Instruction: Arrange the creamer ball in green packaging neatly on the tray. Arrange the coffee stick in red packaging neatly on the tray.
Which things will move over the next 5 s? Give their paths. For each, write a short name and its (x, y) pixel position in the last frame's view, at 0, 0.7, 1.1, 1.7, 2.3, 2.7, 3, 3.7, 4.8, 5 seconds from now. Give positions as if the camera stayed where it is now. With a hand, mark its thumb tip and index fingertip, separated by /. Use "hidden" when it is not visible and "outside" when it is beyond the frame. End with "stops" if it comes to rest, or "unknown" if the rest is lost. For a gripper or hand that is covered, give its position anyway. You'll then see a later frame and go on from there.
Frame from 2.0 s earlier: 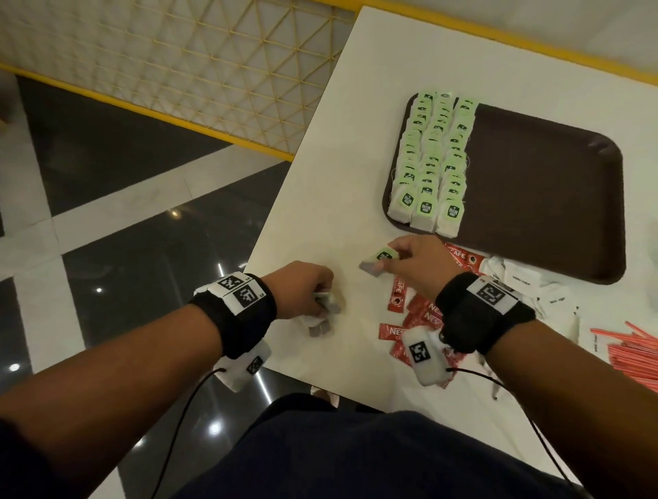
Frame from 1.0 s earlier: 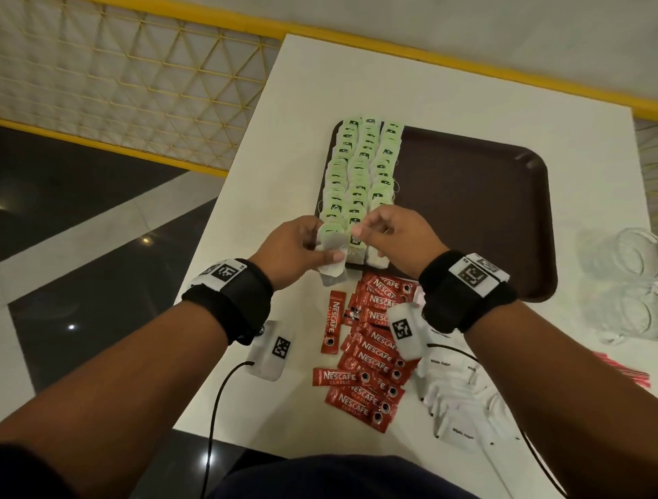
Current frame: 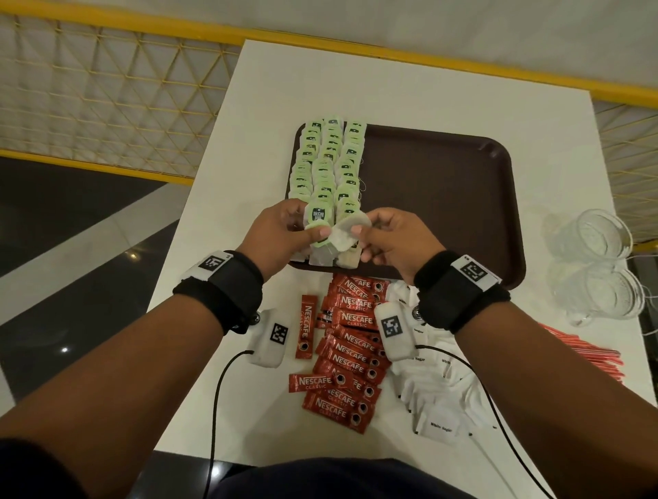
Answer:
green-tagged white packet: (349, 230) (347, 248) stops
green-tagged white packet: (318, 216) (291, 218) (290, 221) (325, 245) stops
green-tagged white packet: hidden hidden hidden (289, 232) (299, 241) stops
red Nescafe coffee stick: hidden hidden hidden hidden hidden hidden hidden hidden (403, 270) (421, 227)
left hand: (329, 230)/(320, 223) (301, 228)/(293, 223) (300, 230)/(291, 226) (288, 221)/(281, 238) (300, 247)/(280, 246) (291, 249)/(280, 248) (294, 280)/(286, 282) (315, 380)/(309, 365) (397, 279)/(403, 292) (426, 236)/(419, 253)
right hand: (354, 229)/(354, 229) (354, 258)/(359, 251) (354, 246)/(362, 245) (332, 246)/(337, 249) (352, 248)/(363, 247) (360, 251)/(370, 250) (361, 304)/(370, 298) (361, 363)/(366, 338) (414, 333)/(414, 316) (420, 285)/(416, 267)

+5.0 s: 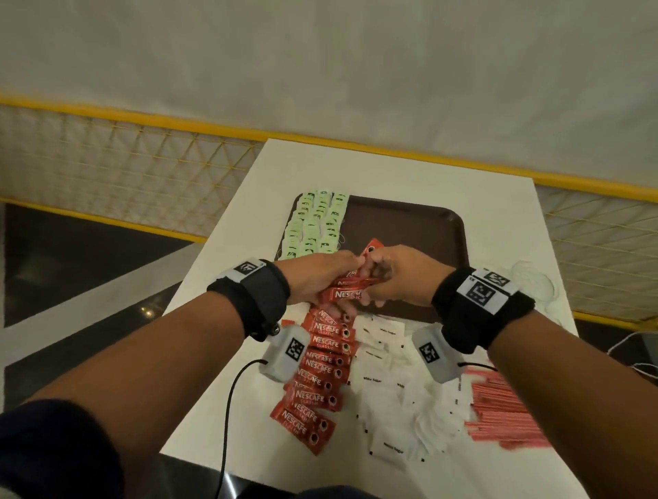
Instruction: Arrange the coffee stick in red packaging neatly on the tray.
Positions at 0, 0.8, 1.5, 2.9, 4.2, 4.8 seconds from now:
red Nescafe coffee stick: hidden (321, 211) (321, 219) hidden (367, 215) (367, 215)
red Nescafe coffee stick: hidden hidden hidden (335, 209) hidden (365, 223)
red Nescafe coffee stick: hidden hidden hidden hidden (350, 211) (362, 229)
red Nescafe coffee stick: (365, 254) (322, 178) (324, 185) (332, 187) (336, 195) (333, 201)
left hand: (366, 259)/(367, 276) (320, 182)/(326, 195) (321, 198)/(327, 201) (337, 198)/(338, 202) (335, 205)/(337, 213) (325, 201)/(329, 205)
right hand: (363, 297)/(362, 284) (382, 207)/(380, 208) (382, 199)/(388, 209) (343, 195)/(349, 197) (359, 211)/(360, 211) (373, 228)/(383, 233)

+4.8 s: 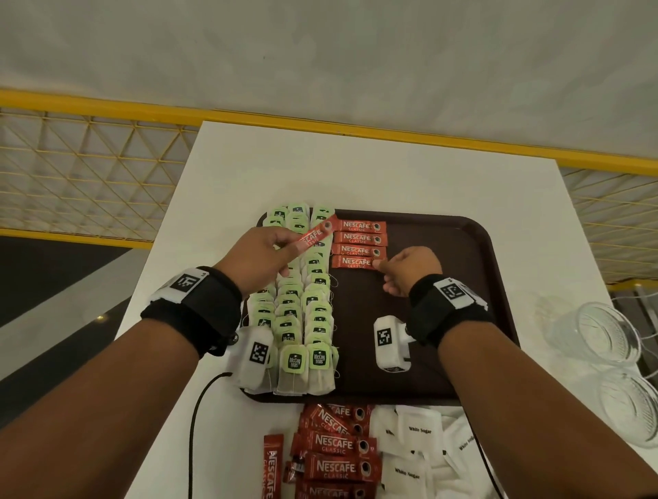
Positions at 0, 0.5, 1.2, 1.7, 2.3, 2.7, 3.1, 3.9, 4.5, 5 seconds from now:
red Nescafe coffee stick: (315, 236) (349, 266) (360, 277) stops
red Nescafe coffee stick: hidden hidden hidden hidden (335, 446) (376, 456) (405, 454) (384, 331) (361, 293) (361, 292)
red Nescafe coffee stick: hidden hidden hidden hidden hidden hidden hidden (323, 297) (311, 258) (347, 281)
red Nescafe coffee stick: (271, 467) (271, 467) (271, 467) (271, 467) (275, 449) hidden hidden (311, 316) (302, 279) (326, 305)
left hand: (304, 240)/(309, 243) (332, 260)/(334, 254) (295, 285)/(295, 292) (277, 458)/(249, 467) (258, 480)/(253, 472) (334, 491)/(326, 481) (341, 495)/(343, 472) (319, 315)/(309, 314) (305, 273)/(295, 272) (340, 296)/(337, 291)
right hand: (373, 261)/(386, 266) (372, 265)/(368, 262) (382, 274)/(396, 283) (355, 476)/(357, 444) (349, 455)/(352, 449) (384, 461)/(400, 457) (421, 467)/(427, 459) (403, 332)/(399, 329) (375, 293)/(392, 283) (364, 289)/(364, 289)

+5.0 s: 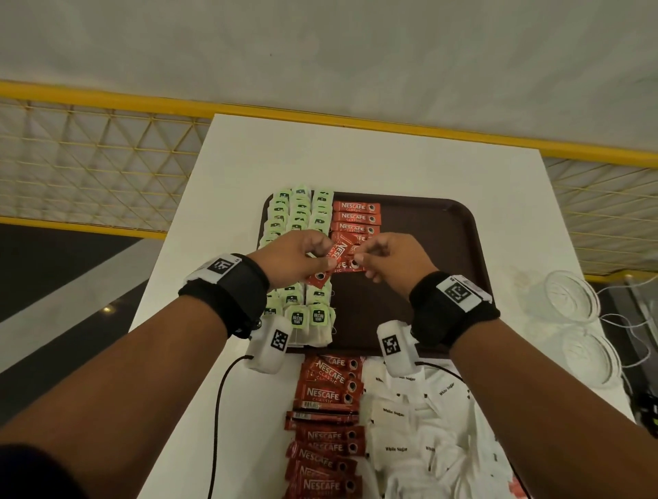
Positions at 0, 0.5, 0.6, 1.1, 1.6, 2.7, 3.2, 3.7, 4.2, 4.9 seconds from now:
red Nescafe coffee stick: (343, 250) (364, 280) (362, 276) stops
red Nescafe coffee stick: (325, 270) (308, 253) (307, 256) (321, 262) (368, 287) (364, 293) (360, 284) stops
red Nescafe coffee stick: hidden hidden hidden hidden hidden hidden hidden (333, 379) (377, 389) (386, 382)
left hand: (336, 260)/(334, 258) (310, 253)/(303, 247) (307, 251)/(302, 248) (318, 255)/(317, 254) (308, 255)/(307, 259) (310, 284)/(304, 285) (304, 345)/(299, 348) (308, 382)/(306, 367) (327, 389)/(334, 360) (316, 393)/(319, 364)
right hand: (358, 256)/(357, 256) (385, 279)/(388, 276) (381, 274)/(388, 272) (365, 248)/(370, 257) (390, 288)/(389, 286) (383, 297)/(387, 296) (375, 284)/(391, 288) (347, 385)/(356, 378) (392, 392)/(403, 392) (402, 380)/(410, 380)

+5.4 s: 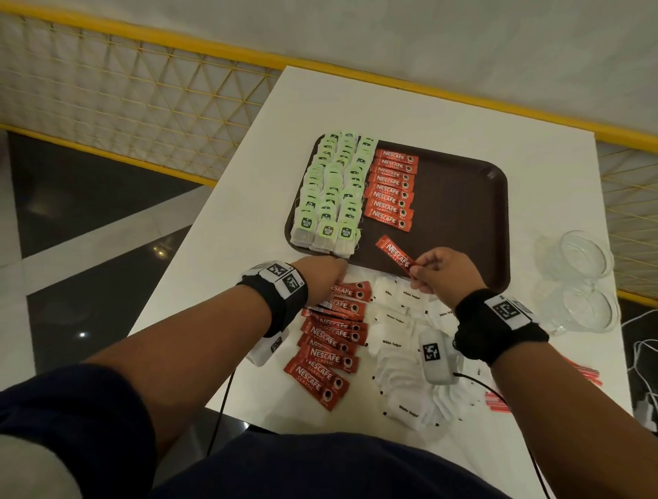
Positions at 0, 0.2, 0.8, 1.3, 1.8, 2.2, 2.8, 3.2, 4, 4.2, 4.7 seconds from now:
red Nescafe coffee stick: (396, 254) (393, 250) (384, 236) (385, 228) stops
red Nescafe coffee stick: hidden hidden (344, 266) (354, 239) (386, 231) (384, 239) hidden hidden (385, 237) stops
red Nescafe coffee stick: hidden hidden (344, 276) (345, 249) (350, 230) (340, 214) (359, 230) (385, 242) stops
left hand: (332, 291)/(338, 279) (332, 289)/(335, 285) (329, 282)/(330, 267) (344, 254)/(337, 242) (356, 234)/(348, 225) (333, 217)/(325, 204) (359, 231)/(354, 216) (340, 224)/(346, 222) (312, 283)/(316, 280) (313, 309)/(321, 284) (315, 312)/(314, 298)
right hand: (412, 267)/(415, 265) (408, 265)/(411, 262) (400, 237)/(409, 236) (403, 217)/(418, 220) (404, 237)/(402, 234) (400, 241)/(410, 240) (378, 226)/(378, 227) (407, 248)/(407, 246) (397, 244)/(414, 244) (352, 293)/(362, 288) (348, 330)/(356, 321)

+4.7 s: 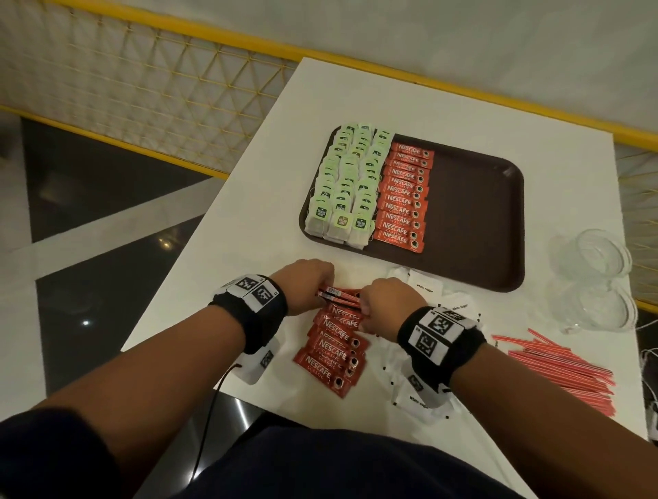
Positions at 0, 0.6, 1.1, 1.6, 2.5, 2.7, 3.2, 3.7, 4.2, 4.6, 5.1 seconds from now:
red Nescafe coffee stick: hidden (352, 289) (376, 267) (390, 246) (397, 245) (394, 246) (395, 236) stops
red Nescafe coffee stick: hidden (350, 278) (366, 254) (349, 221) (353, 210) (352, 211) (380, 222) (382, 225) (397, 235) (395, 230) (395, 230)
bunch of red Nescafe coffee sticks: (340, 297) (347, 273) (363, 250) (343, 214) (347, 201) (348, 202) (375, 211) (376, 205) (360, 199) (371, 210) (378, 208)
left hand: (327, 301)/(326, 288) (333, 280)/(342, 284) (360, 259)/(359, 265) (337, 223)/(339, 226) (343, 210)/(344, 218) (342, 212)/(344, 219) (372, 223)/(373, 225) (367, 214)/(371, 216) (353, 209)/(357, 212) (363, 222)/(363, 221) (378, 207)/(367, 223)
right hand: (360, 319)/(369, 311) (372, 287)/(372, 283) (393, 264)/(399, 258) (404, 253)/(413, 252) (420, 252)/(422, 252) (413, 254)/(421, 257) (390, 214)/(390, 226) (398, 233)/(403, 226) (415, 241)/(422, 242) (415, 208)/(415, 223) (407, 219)/(405, 216)

